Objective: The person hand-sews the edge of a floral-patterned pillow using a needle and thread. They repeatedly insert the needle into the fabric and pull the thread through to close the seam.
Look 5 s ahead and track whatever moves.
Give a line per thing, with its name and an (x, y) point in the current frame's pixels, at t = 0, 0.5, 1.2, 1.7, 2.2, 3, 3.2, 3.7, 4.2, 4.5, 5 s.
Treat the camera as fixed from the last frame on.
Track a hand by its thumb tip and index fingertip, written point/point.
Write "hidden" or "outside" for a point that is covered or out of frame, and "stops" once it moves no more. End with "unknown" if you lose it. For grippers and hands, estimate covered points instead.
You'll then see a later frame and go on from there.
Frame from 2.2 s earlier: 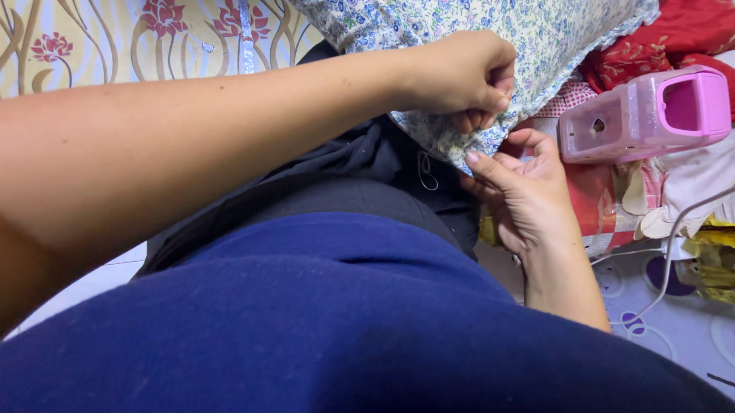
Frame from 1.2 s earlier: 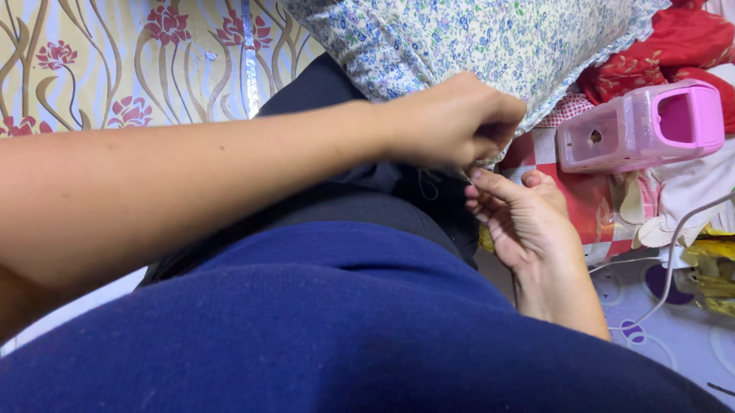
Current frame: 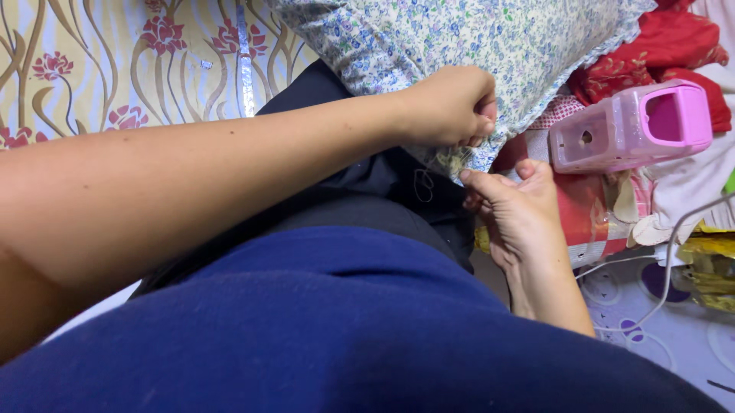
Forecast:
blue floral pillow: (459, 40) (464, 41) (473, 41) (473, 36) (495, 26) (532, 42) (506, 24) (466, 8) (452, 8) stops
sewing needle with white thread: hidden (484, 118) (498, 112) (495, 112) (487, 102) (472, 84) (466, 77) (450, 79) (434, 83) (431, 90) (425, 98)
left hand: (488, 128)/(481, 126) (485, 129)/(475, 140) (500, 118)/(491, 128) (494, 122)/(488, 126) (480, 122)/(480, 119) (508, 82)/(514, 57) (456, 80)/(445, 66) (446, 81)/(436, 70) (423, 87)/(417, 89) (418, 82)/(422, 86) (413, 96)/(412, 97)
right hand: (466, 175)/(517, 162) (460, 178)/(515, 157) (466, 169)/(526, 152) (464, 173)/(532, 172) (472, 166)/(525, 144) (479, 119)/(510, 107) (473, 80)/(483, 72) (465, 75)/(478, 66) (451, 82)/(482, 74) (461, 78)/(487, 79) (464, 82)/(510, 85)

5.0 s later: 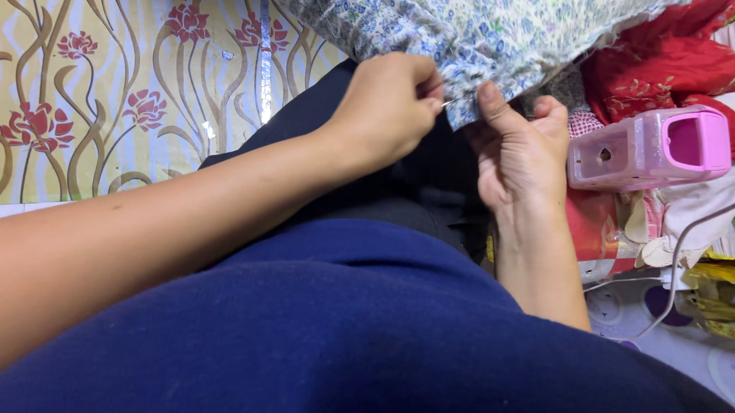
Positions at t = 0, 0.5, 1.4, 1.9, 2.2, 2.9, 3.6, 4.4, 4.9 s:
blue floral pillow: (482, 17) (467, 21) (473, 4) (482, 12) (477, 16) (470, 16) (475, 17) (474, 18) (480, 19)
sewing needle with white thread: (446, 103) (443, 110) (355, 122) (361, 109) (365, 101) (411, 115) (427, 111) (391, 129) (390, 88)
left hand: (434, 100)/(433, 101) (436, 113)/(429, 106) (330, 132)/(328, 132) outside/(284, 11) (347, 91)/(345, 102) (408, 124)/(398, 117) (417, 132)/(403, 115) (381, 178)/(345, 178) (385, 89)/(422, 45)
right hand: (486, 89)/(532, 93) (473, 98)/(515, 101) (475, 93)/(478, 79) (474, 93)/(467, 83) (486, 87)/(471, 84) (461, 114)/(458, 92) (456, 122)/(462, 81) (465, 125)/(468, 85) (470, 111)/(466, 107)

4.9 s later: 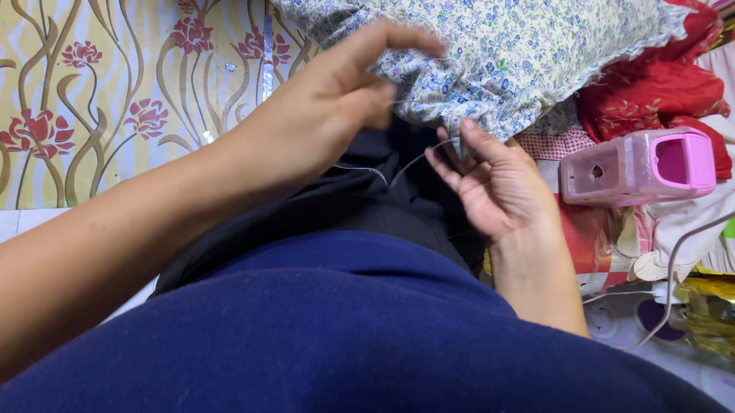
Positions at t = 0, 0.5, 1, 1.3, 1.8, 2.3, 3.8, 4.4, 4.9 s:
blue floral pillow: (482, 37) (490, 48) (492, 43) (492, 45) (493, 44) (495, 44) (426, 32) (489, 38) (489, 42)
sewing needle with white thread: (397, 102) (427, 107) (448, 138) (449, 143) (452, 152) (451, 148) hidden (443, 142) (410, 141)
left hand: (392, 103)/(428, 62) (427, 100)/(431, 119) (442, 137)/(432, 135) (436, 150)/(425, 151) (443, 163)/(427, 166) (440, 156)/(425, 163) (517, 157)/(528, 140) (430, 146)/(439, 147) (403, 148)/(408, 154)
right hand: (471, 124)/(467, 120) (475, 129)/(460, 128) (476, 144)/(479, 131) (469, 148)/(478, 127) (465, 152)/(479, 124) (469, 150)/(480, 123) (487, 128)/(484, 102) (510, 121)/(511, 117) (509, 126)/(508, 121)

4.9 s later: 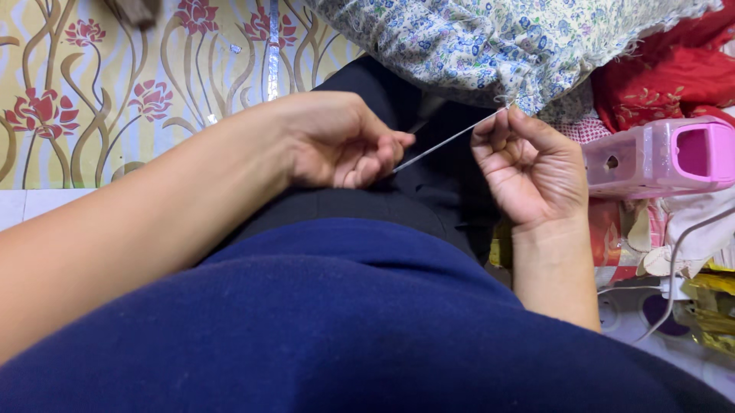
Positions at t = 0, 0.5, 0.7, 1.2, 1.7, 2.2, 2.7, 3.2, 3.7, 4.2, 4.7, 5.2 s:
blue floral pillow: (500, 25) (497, 24) (498, 23) (497, 22) (500, 10) (514, 17) (472, 9) outside outside stops
sewing needle with white thread: (416, 128) (467, 112) (475, 120) (478, 124) (413, 24) (328, 56) (268, 79) (250, 92) (503, 123) (509, 120) stops
left hand: (408, 135)/(413, 143) (446, 119)/(445, 127) (458, 122)/(457, 126) (462, 137)/(461, 140) (413, 27)/(411, 21) (457, 66)/(452, 63) (276, 117)/(270, 114) (260, 95)/(255, 86) (479, 128)/(478, 128) (481, 138)/(483, 128) stops
right hand: (519, 114)/(518, 109) (513, 113)/(515, 111) (513, 113)/(514, 113) (510, 114)/(510, 113) (499, 121)/(498, 119) (489, 101)/(488, 95) (520, 87)/(526, 68) (536, 123)/(535, 74) (552, 110)/(550, 111) (552, 103)/(541, 107) stops

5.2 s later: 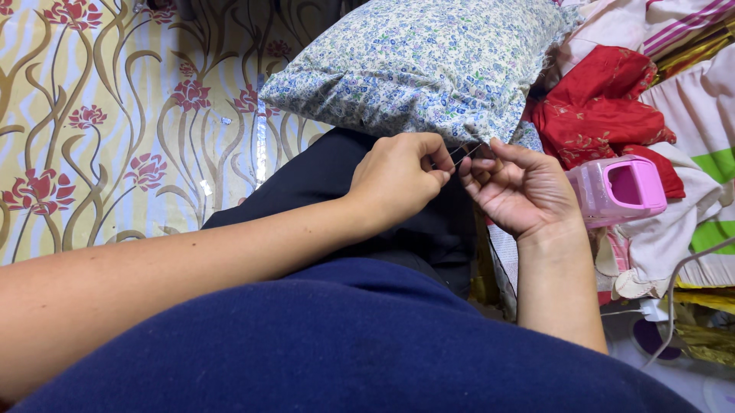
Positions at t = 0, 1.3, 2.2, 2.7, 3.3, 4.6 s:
sewing needle with white thread: (465, 158) (362, 181) (511, 113) (386, 110) (258, 108) (474, 150)
left hand: (445, 174)/(444, 168) (380, 160)/(381, 164) (511, 115)/(506, 118) (469, 172)/(473, 159) (245, 97)/(251, 111) (464, 163)/(461, 160)
right hand: (497, 141)/(493, 144) (511, 138)/(516, 142) (502, 130)/(493, 122) (504, 133)/(472, 138) (508, 140)/(504, 164) (497, 142)/(494, 154)

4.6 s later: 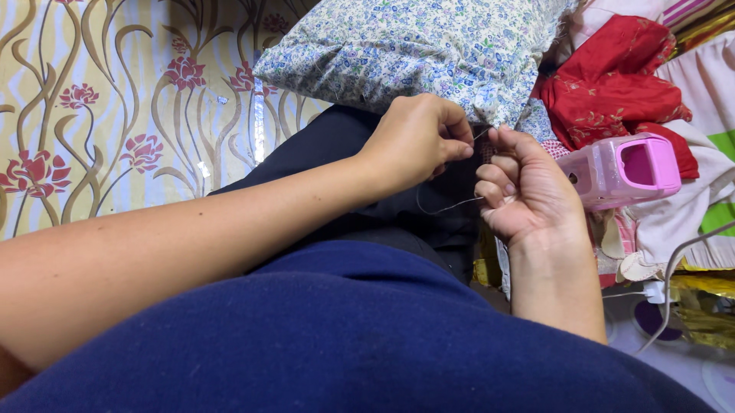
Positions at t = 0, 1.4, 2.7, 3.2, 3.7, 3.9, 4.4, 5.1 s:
blue floral pillow: (423, 48) (390, 38) (416, 39) (390, 29) (390, 38) (401, 48) (408, 60) (425, 73)
sewing needle with white thread: (478, 137) hidden hidden hidden (679, 264) (659, 250) hidden hidden
left hand: (468, 151)/(465, 147) (552, 81)/(543, 61) (473, 138)/(511, 109) (599, 259)/(631, 239) (648, 256)/(647, 279) (628, 247)/(617, 260) (508, 175)/(509, 168) (473, 170)/(462, 178)
right hand: (501, 129)/(498, 141) (501, 137)/(505, 149) (517, 181)/(520, 153) (682, 157)/(665, 111) (508, 44)/(519, 48) (528, 88)/(535, 112) (511, 183)/(510, 192) (508, 217)/(513, 248)

